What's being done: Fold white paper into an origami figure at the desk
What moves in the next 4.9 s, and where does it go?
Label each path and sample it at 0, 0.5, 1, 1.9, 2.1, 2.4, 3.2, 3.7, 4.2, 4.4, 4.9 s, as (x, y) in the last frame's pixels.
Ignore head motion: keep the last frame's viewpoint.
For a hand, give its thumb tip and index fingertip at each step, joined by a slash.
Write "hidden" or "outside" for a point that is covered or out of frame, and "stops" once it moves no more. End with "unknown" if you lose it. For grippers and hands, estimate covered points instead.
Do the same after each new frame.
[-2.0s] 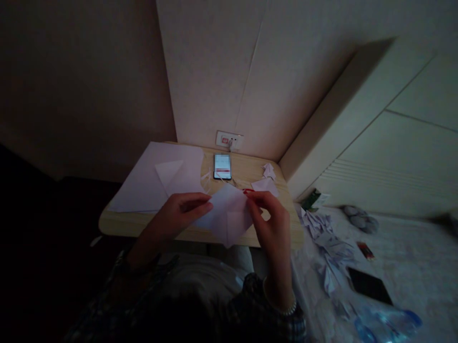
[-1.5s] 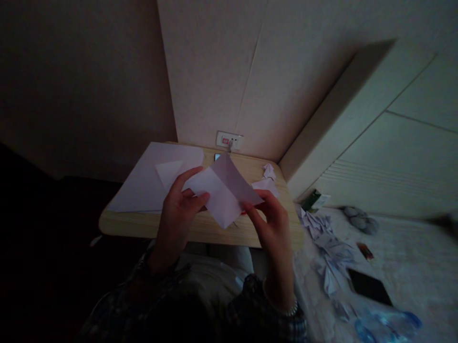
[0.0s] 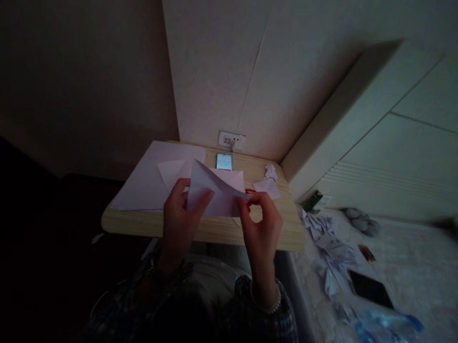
creased white origami paper: (218, 191) (212, 187) (213, 183) (231, 195) (232, 197) (230, 198) (219, 197) (220, 198) (221, 202) (221, 202) (218, 197)
left hand: (212, 191)/(201, 190) (216, 190)/(200, 188) (213, 189)/(203, 181) (212, 192)/(223, 192) (222, 200)/(225, 195) (226, 211)/(223, 196) (216, 193)/(209, 187) (219, 197)/(210, 185) (219, 199)/(210, 185) stops
right hand: (241, 198)/(243, 208) (243, 198)/(239, 203) (227, 205)/(221, 197) (240, 210)/(238, 201) (238, 210)/(238, 202) (237, 212)/(235, 204) (235, 214)/(215, 200) (236, 213)/(221, 203) (235, 216)/(219, 205) (235, 216)/(219, 205) (233, 215)/(219, 196)

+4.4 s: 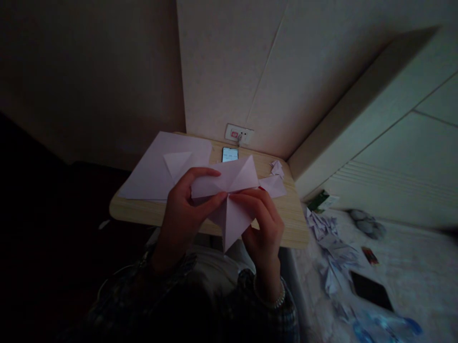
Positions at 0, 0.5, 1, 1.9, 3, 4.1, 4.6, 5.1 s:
creased white origami paper: (228, 195) (226, 191) (226, 186) (227, 193) (238, 192) (231, 204) (229, 214) (231, 216)
left hand: (228, 192)/(218, 177) (225, 194)/(220, 180) (223, 194)/(219, 180) (222, 193)/(214, 164) (232, 197)/(235, 190) (232, 204)/(235, 209) (225, 186)/(230, 195) unknown
right hand: (242, 210)/(227, 199) (240, 210)/(227, 190) (246, 211)/(233, 186) (242, 195)/(249, 192) (246, 199)/(241, 201) (244, 198)/(248, 202) (259, 202)/(245, 189) (266, 208)/(255, 191)

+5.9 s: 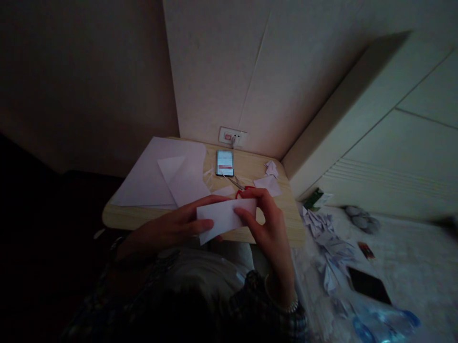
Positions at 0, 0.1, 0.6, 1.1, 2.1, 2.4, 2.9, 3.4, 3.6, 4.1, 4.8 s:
creased white origami paper: (225, 216) (225, 213) (223, 205) (224, 203) (226, 198) (226, 195) (226, 194) (225, 196) (221, 189) (223, 188) (225, 188)
left hand: (218, 221)/(232, 202) (218, 213)/(231, 197) (220, 194)/(227, 189) (220, 189)/(228, 184) (234, 212)/(230, 196) (228, 202)/(225, 189) (227, 206)/(224, 191) (220, 202)/(220, 188) (215, 197)/(215, 188) (212, 197)/(215, 190) (212, 194)/(218, 187)
right hand: (236, 207)/(240, 197) (236, 210)/(243, 187) (239, 211)/(235, 188) (245, 210)/(233, 184) (241, 209)/(234, 183) (237, 206)/(234, 177) (227, 203)/(233, 179) (224, 207)/(234, 177) (228, 205)/(236, 176) (245, 201)/(237, 188) (244, 201)/(236, 187)

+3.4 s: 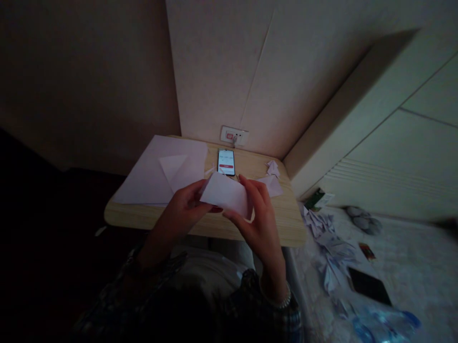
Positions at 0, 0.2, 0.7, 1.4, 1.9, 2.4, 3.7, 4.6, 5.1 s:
creased white origami paper: (227, 194) (223, 188) (225, 187) (227, 187) (237, 187) (232, 189) (228, 200) (224, 199) (231, 218)
left hand: (221, 201)/(222, 187) (216, 195)/(217, 187) (214, 195)/(216, 189) (214, 193)/(220, 186) (215, 193)/(221, 188) (230, 200)/(223, 180) (222, 196)/(217, 197) (229, 191)/(225, 192) (230, 198)/(230, 201)
right hand: (225, 206)/(235, 176) (229, 203)/(237, 175) (246, 200)/(238, 186) (245, 200)/(238, 186) (246, 196)/(239, 195) (240, 198)/(238, 183) (232, 204)/(230, 203) (234, 206)/(224, 190) (234, 209)/(231, 198)

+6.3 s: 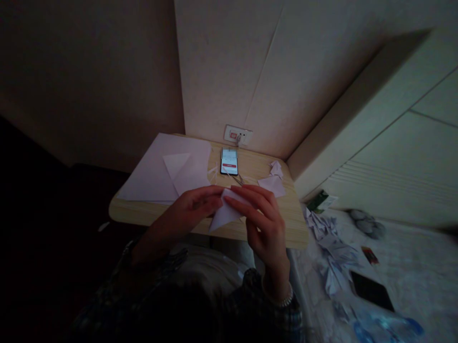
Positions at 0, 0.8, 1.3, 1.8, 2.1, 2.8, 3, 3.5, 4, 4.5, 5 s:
creased white origami paper: (226, 211) (231, 207) (230, 213) (229, 200) (231, 201) (233, 197) (238, 197) (241, 208) (237, 197) (228, 190) (226, 195)
left hand: (230, 199)/(232, 199) (231, 203)/(228, 214) (226, 205)/(225, 223) (223, 195)/(223, 206) (229, 197)/(228, 204) (237, 210)/(234, 181) (235, 206)/(241, 188) (234, 210)/(233, 225) (232, 199)/(236, 183) (226, 196)/(224, 176) (226, 208)/(226, 180)
right hand: (247, 213)/(222, 198) (235, 203)/(234, 213) (235, 199)/(236, 211) (238, 196)/(237, 210) (239, 196)/(235, 209) (252, 196)/(253, 192) (247, 197)/(250, 191) (249, 197)/(248, 209) (258, 193)/(250, 198) (242, 199)/(239, 190) (237, 204)/(237, 195)

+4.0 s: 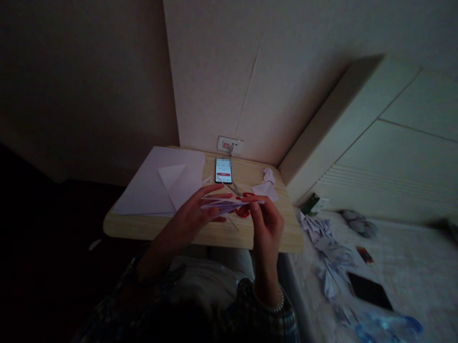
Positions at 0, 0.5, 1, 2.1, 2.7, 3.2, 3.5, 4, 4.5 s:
creased white origami paper: (229, 205) (220, 199) (219, 203) (215, 217) (211, 152) (225, 173) (223, 171) (223, 173) (228, 170)
left hand: (224, 207)/(228, 192) (218, 205)/(217, 186) (220, 216)/(218, 190) (219, 225)/(221, 203) (216, 157)/(212, 145) (225, 175)/(229, 166) (222, 175)/(227, 165) (224, 178)/(228, 165) (227, 177)/(226, 166)
right hand: (249, 200)/(241, 206) (234, 206)/(231, 198) (230, 212)/(230, 203) (222, 213)/(221, 203) (233, 164)/(228, 161) (233, 169)/(229, 168) (233, 168)/(230, 166) (229, 172)/(228, 171) (236, 165)/(236, 170)

